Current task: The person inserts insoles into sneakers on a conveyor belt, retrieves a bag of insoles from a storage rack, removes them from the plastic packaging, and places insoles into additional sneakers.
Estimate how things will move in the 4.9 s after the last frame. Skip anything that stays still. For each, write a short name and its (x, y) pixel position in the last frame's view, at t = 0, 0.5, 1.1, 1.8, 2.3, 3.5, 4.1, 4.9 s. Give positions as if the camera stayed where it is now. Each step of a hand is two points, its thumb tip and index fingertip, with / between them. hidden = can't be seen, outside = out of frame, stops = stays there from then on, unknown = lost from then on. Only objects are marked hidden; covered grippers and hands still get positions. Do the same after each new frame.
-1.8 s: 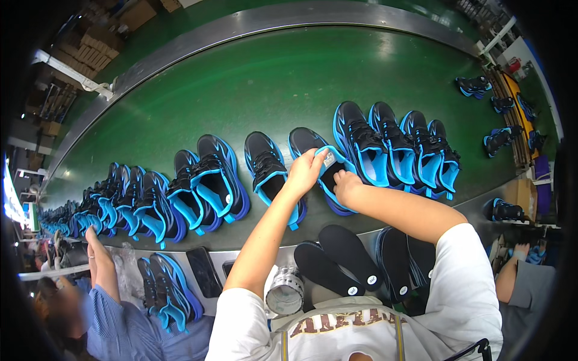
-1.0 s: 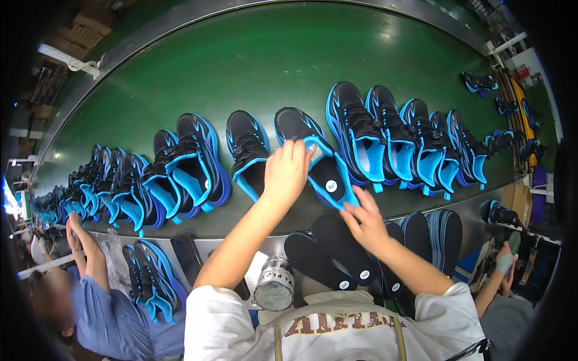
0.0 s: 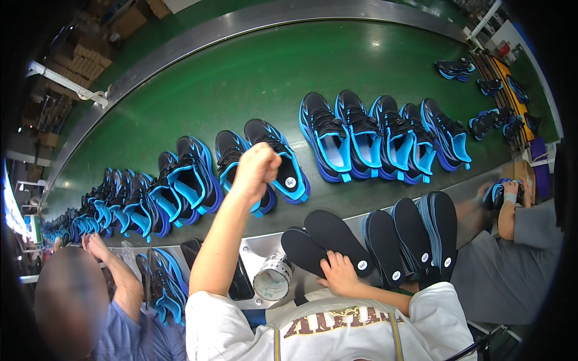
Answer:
black and blue sneaker: (325, 135) (319, 136) (319, 145) (332, 155) (334, 156) (332, 153) (335, 154) (338, 153)
black and blue sneaker: (391, 137) (391, 137) (391, 137) (391, 137) (391, 137) (391, 137) (391, 137) (412, 121)
black and blue sneaker: (416, 143) (416, 143) (416, 143) (416, 143) (416, 143) (416, 143) (416, 143) (441, 140)
black insole with blue underside: (312, 254) (368, 221) (378, 162) (341, 159) (342, 162) (345, 169) (349, 174) (346, 168)
left hand: (275, 152)/(267, 160) (346, 170)/(336, 165) (336, 143)/(323, 120) (340, 131)/(327, 137) (340, 131)/(329, 134) (343, 150)/(332, 137) (334, 166)/(335, 161) (295, 176)/(292, 171)
right hand: (321, 280)/(325, 265) (377, 254)/(372, 243) (399, 183)/(405, 184) (357, 177)/(357, 175) (354, 180)/(358, 173) (341, 190)/(357, 190) (361, 213)/(366, 210) (422, 154)/(424, 142)

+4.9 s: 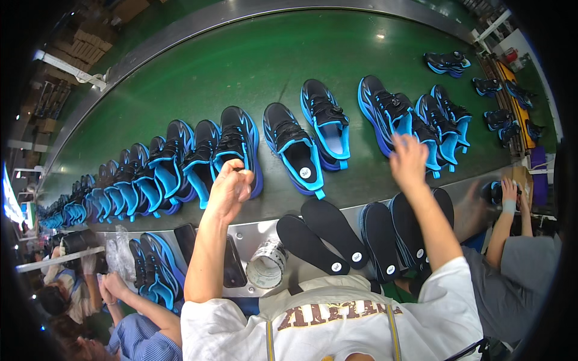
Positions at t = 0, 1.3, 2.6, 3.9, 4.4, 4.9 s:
black and blue sneaker: (325, 124) (337, 144) (339, 140) (337, 139) (336, 146) (331, 138)
black insole with blue underside: (334, 232) (373, 170) (348, 140) (352, 147) (360, 151) (350, 148)
left hand: (243, 171)/(240, 166) (335, 121)/(328, 131) (345, 119)/(343, 126) (342, 129)/(336, 118) (337, 160)/(339, 152) (318, 123)/(314, 132)
right hand: (394, 152)/(396, 139) (368, 168)/(370, 168) (351, 153)/(352, 151) (351, 178)/(365, 178) (367, 205)/(371, 200) (351, 181)/(351, 173)

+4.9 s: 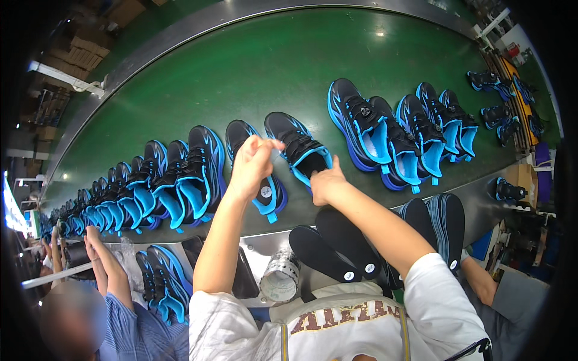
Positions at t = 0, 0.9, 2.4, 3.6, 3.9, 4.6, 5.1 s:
black and blue sneaker: (359, 125) (354, 126) (350, 149) (351, 144) (354, 143) (357, 147) (358, 148)
black and blue sneaker: (420, 137) (420, 137) (420, 137) (420, 137) (420, 137) (420, 137) (424, 119)
black insole with blue underside: (321, 255) (323, 249) (359, 151) (363, 171) (361, 157) (368, 161) (369, 162)
left hand: (270, 142)/(266, 152) (370, 131)/(356, 103) (356, 126)/(339, 138) (366, 139)/(353, 130) (350, 119)/(334, 109) (344, 146)/(344, 140) (350, 142)/(343, 140)
right hand: (321, 196)/(323, 187) (335, 275)/(344, 263) (361, 168)/(361, 167) (343, 157)/(334, 148) (363, 190)/(375, 183) (379, 210)/(379, 195) (436, 155)/(432, 148)

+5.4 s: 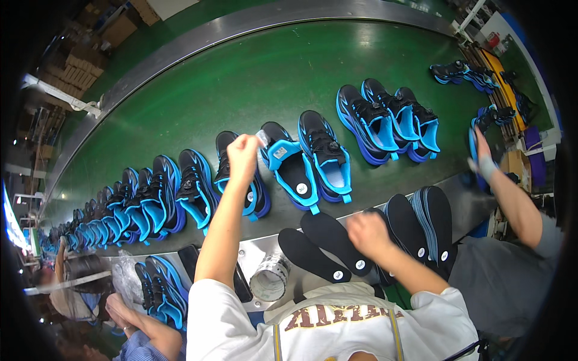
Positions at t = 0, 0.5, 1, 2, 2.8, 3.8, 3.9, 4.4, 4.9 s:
black insole with blue underside: (334, 242) (343, 239) (370, 186) (333, 159) (332, 163) hidden hidden (343, 165) (342, 166)
left hand: (255, 138)/(258, 145) (331, 156)/(314, 154) (336, 132)/(320, 137) (334, 135)/(321, 144) (329, 140)/(316, 144) (349, 152)/(336, 141) (346, 150)/(335, 139) (334, 144)/(330, 139) (320, 157)/(318, 155)
right hand: (351, 230)/(350, 222) (353, 264)/(359, 245) (368, 183)/(372, 183) (339, 166)/(340, 165) (341, 179)/(343, 173) (321, 164)/(319, 159) (325, 167)/(325, 162) (350, 191)/(351, 181) (356, 204)/(355, 193)

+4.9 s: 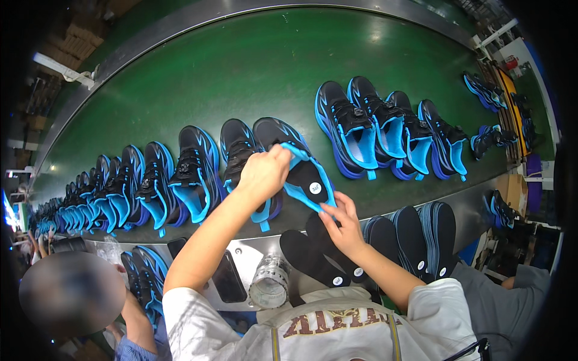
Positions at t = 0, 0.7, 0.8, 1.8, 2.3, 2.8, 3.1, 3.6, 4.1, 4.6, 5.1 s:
black and blue sneaker: (346, 129) (346, 129) (346, 132) (343, 143) (344, 145) (342, 145) (343, 146) (343, 146) (334, 146) (335, 147) (343, 159)
black insole with blue underside: (307, 179) (320, 182) stops
black insole with blue underside: (312, 259) (316, 256) (324, 254) (350, 146) (350, 146) (346, 150) (351, 155) (358, 167) (345, 160) (346, 160) (356, 180)
left hand: (285, 163)/(284, 160) (346, 111)/(330, 104) (358, 135)/(349, 105) (354, 118)/(338, 128) (353, 120)/(337, 133) (352, 119)/(338, 128) (350, 130)/(349, 115) (350, 147)/(349, 143) (337, 135)/(336, 131) (338, 139)/(336, 132) (357, 180)/(355, 178)
right hand: (322, 220)/(322, 207) (327, 284)/(334, 265) (337, 284)/(343, 259) (354, 162)/(357, 155) (352, 164)/(354, 163) (357, 166)/(355, 163) (360, 178)/(363, 176) (372, 204)/(377, 196) (357, 197)/(356, 174) (351, 205)/(348, 163) (374, 224)/(378, 215)

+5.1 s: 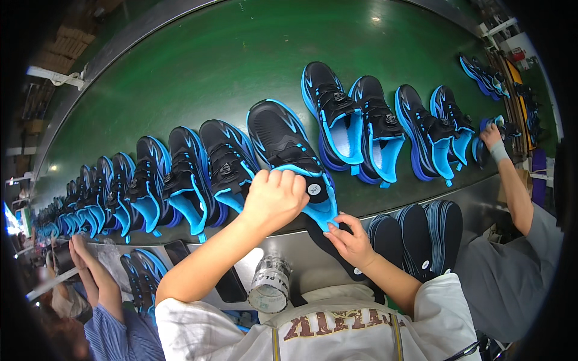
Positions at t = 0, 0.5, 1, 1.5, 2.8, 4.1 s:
black and blue sneaker: (332, 117) (332, 117) (322, 120) (351, 148) (343, 142) (349, 145)
black and blue sneaker: (377, 129) (375, 131) (394, 117) stops
black insole with blue underside: (337, 247) (337, 247) (337, 247) (353, 254) (347, 148) (364, 161)
left hand: (297, 190)/(292, 189) (252, 135)/(238, 152) (321, 115)/(313, 95) (356, 128)/(337, 126) (352, 121)/(332, 135) (345, 145)/(336, 138)
right hand: (327, 236)/(329, 227) (372, 182)/(382, 166) (383, 211)/(380, 200) (363, 278)/(368, 264) (354, 161)/(354, 158) (376, 199)/(377, 191)

